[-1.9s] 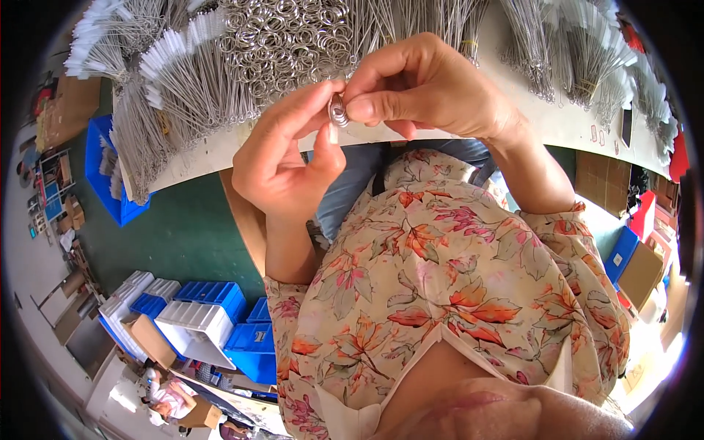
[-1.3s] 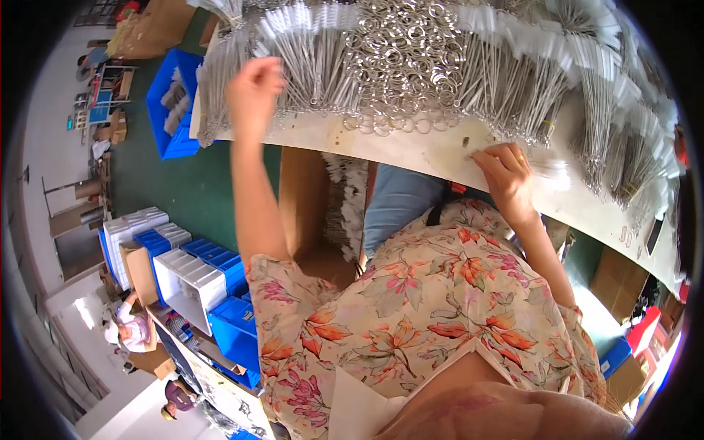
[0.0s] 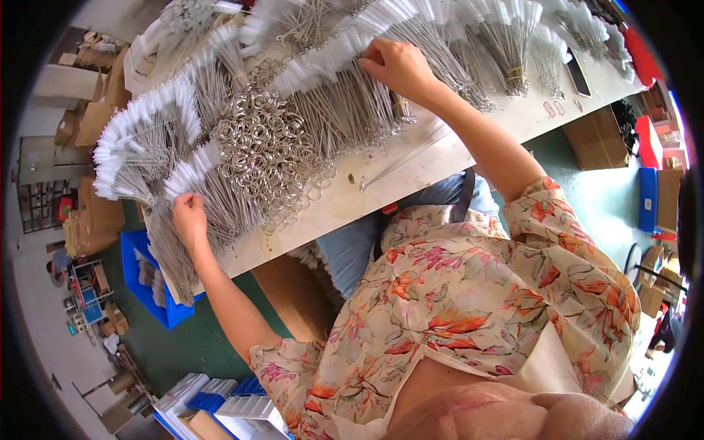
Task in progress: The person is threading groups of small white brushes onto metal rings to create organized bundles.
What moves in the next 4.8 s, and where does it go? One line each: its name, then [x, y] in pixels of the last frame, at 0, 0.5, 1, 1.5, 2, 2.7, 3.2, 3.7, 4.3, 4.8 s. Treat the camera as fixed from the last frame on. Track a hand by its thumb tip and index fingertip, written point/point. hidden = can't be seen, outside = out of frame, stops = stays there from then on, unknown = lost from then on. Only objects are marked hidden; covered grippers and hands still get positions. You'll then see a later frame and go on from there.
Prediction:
set of white wire brushes: [409, 156] [409, 156] [409, 156] [409, 156] [409, 156] [409, 156] [409, 156] [409, 156] [406, 144] [362, 197]
metal binder ring: [362, 185] [362, 185] [362, 185] [362, 185] [362, 185] hidden hidden hidden [355, 184] [351, 194]
bunch of small white brushes: hidden [338, 40] [454, 11] [447, 6] [430, 17] [387, 49] [400, 160] [392, 186] [456, 150] [375, 204]
few thin white brushes: hidden hidden [112, 203] [211, 210] [211, 204] [331, 65] hidden hidden hidden hidden
left hand: [196, 193]/[191, 199] [189, 205]/[189, 213] [146, 214]/[147, 203] [244, 217]/[261, 207] [240, 215]/[251, 202] [371, 110]/[369, 91] [393, 155]/[386, 137] [388, 197]/[369, 175] [356, 184]/[354, 187] [345, 197]/[350, 179]
right hand: [364, 62]/[373, 57] [355, 63]/[361, 57] [467, 28]/[469, 27] [446, 32]/[451, 33] [526, 32]/[527, 34] [398, 75]/[380, 61] [396, 92]/[380, 104] [385, 180]/[389, 190] [400, 186]/[398, 183] [382, 202]/[378, 200]

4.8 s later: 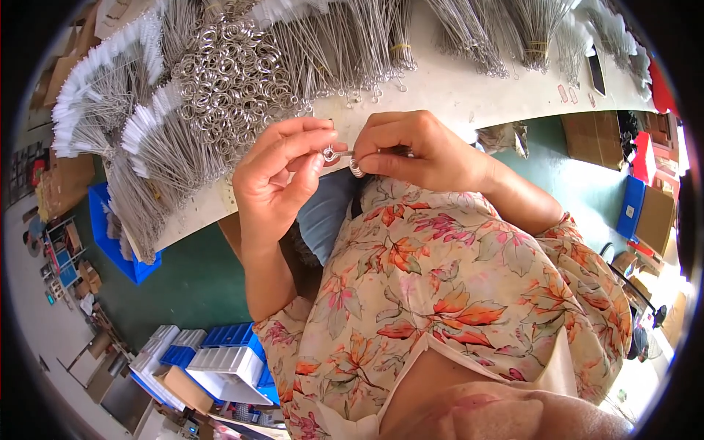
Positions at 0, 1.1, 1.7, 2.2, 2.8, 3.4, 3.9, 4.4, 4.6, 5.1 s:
set of white wire brushes: [343, 157] [330, 171] [287, 200] [284, 253] hidden hidden hidden hidden hidden hidden
metal binder ring: [329, 154] [305, 150] [260, 190] hidden hidden hidden hidden hidden hidden hidden
bunch of small white brushes: [359, 167] [328, 168] [283, 204] [283, 253] hidden hidden hidden hidden hidden hidden
left hand: [320, 157]/[330, 134] [286, 143]/[296, 140] [242, 195]/[254, 183] [302, 210]/[301, 209] [241, 227]/[239, 225] [87, 107]/[94, 116] [80, 64]/[91, 59] [137, 56]/[136, 68] [130, 64]/[132, 75] [126, 96]/[127, 104]
right hand: [368, 166]/[363, 162] [335, 149]/[328, 143] [284, 194]/[278, 190] [334, 167]/[333, 167] [339, 199]/[338, 196] [339, 31]/[329, 28] outside unknown

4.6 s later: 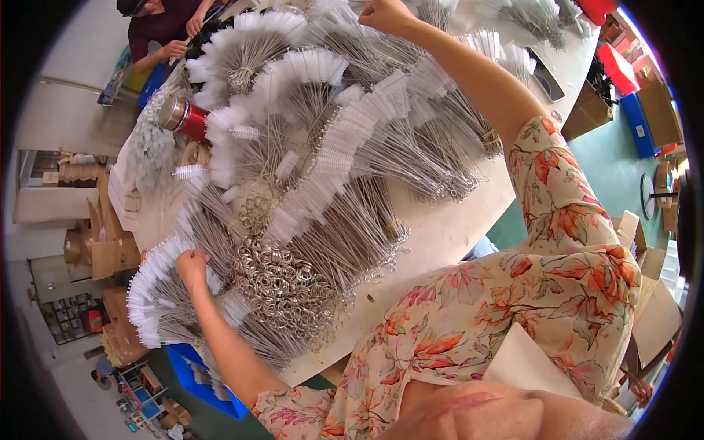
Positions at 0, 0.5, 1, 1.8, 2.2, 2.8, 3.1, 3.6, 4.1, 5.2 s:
set of white wire brushes: hidden hidden hidden [304, 6] [287, 43] [270, 211] [279, 217] [350, 305] [331, 286] [343, 295]
few white wire brushes: hidden hidden [192, 305] [237, 336] [234, 329] [226, 299] [249, 283] [336, 332] hidden hidden
left hand: [196, 252]/[202, 259] [207, 277]/[209, 281] [218, 327]/[216, 316] [266, 354]/[273, 345] [265, 336]/[261, 326] [272, 296]/[273, 292] [290, 290]/[292, 287] [316, 286]/[307, 288] [345, 324]/[295, 279] [317, 308]/[318, 302]
right hand: [363, 20]/[367, 19] [354, 34]/[360, 30] outside [310, 5]/[320, 1] outside [279, 258]/[282, 269] [278, 264]/[266, 273] [303, 262]/[301, 268] [326, 307]/[329, 304] [341, 310]/[336, 311]

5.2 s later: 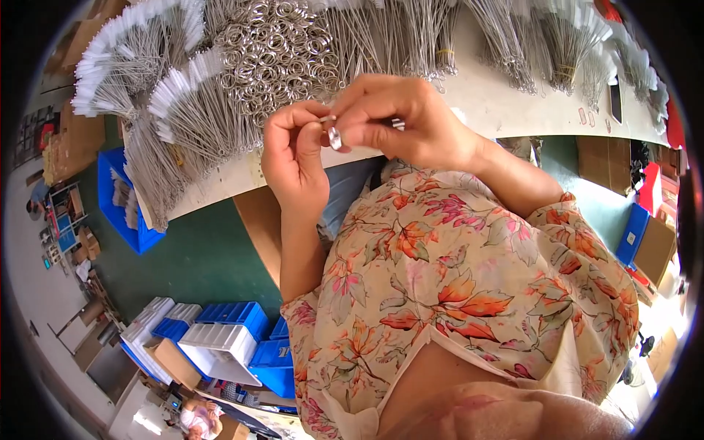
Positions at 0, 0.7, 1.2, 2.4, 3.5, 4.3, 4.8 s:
set of white wire brushes: [338, 137] [447, 79] [311, 131] [405, 116] stops
metal binder ring: [328, 122] [325, 135] [302, 125] [345, 137] stops
bunch of small white brushes: hidden hidden hidden outside [615, 55] [603, 34] [322, 22]
left hand: [313, 119]/[316, 114] [320, 147]/[312, 115] [294, 138]/[279, 105] [195, 97]/[192, 107] [146, 165]/[141, 174] [126, 132]/[126, 119] [348, 52]/[344, 36]
right hand: [352, 137]/[342, 135] [356, 159]/[342, 152] [318, 134]/[312, 133] outside [623, 66]/[616, 59] unknown

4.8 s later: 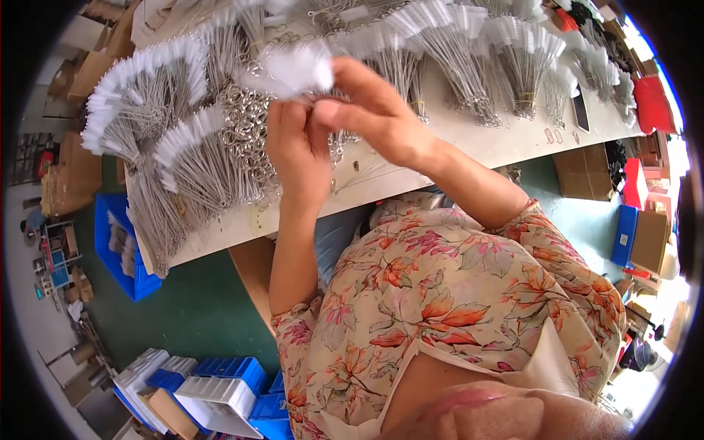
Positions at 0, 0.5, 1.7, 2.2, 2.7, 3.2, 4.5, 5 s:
set of white wire brushes: [372, 174] [372, 174] [372, 174] [374, 161] [329, 187] [325, 159] [266, 197] [274, 295]
metal binder ring: [333, 187] [333, 187] [333, 187] [324, 187] [326, 183] [324, 148] [252, 175] hidden
bunch of small white brushes: [308, 79] [352, 194] [385, 217] [468, 158] [343, 188] [329, 160] [265, 200] [273, 296]
left hand: [331, 107]/[328, 92] [337, 129]/[334, 115] [388, 221]/[375, 206] [325, 190]/[321, 191] [316, 186]/[320, 166] [316, 161]/[303, 126] [223, 179]/[237, 167] [293, 253]/[294, 255]
right hand: [322, 101]/[299, 86] [350, 81]/[328, 95] [387, 205]/[389, 219] [423, 156]/[420, 153] [354, 187]/[347, 185] [339, 148]/[331, 151] [281, 191]/[277, 185] [338, 199]/[336, 197]

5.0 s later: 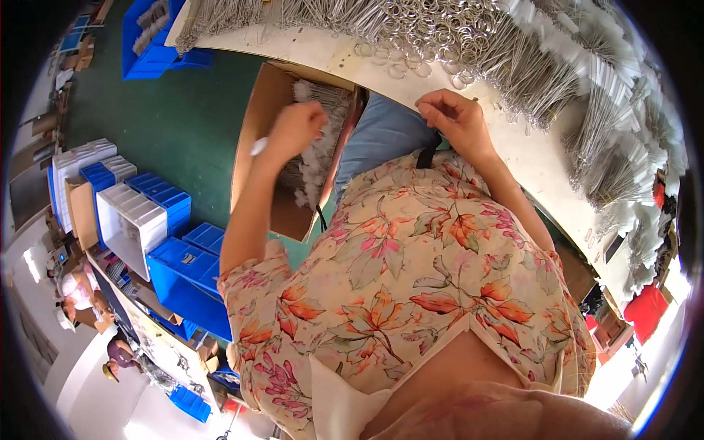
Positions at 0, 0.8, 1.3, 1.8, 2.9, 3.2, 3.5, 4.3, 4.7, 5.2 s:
bunch of white wire brushes: hidden hidden hidden hidden hidden hidden hidden [588, 19] [513, 138] [576, 190]
left hand: [325, 117]/[322, 120] [244, 14]/[266, 6] unknown
right hand: [425, 107]/[422, 104] [422, 130]/[417, 123] [615, 44]/[611, 44] unknown

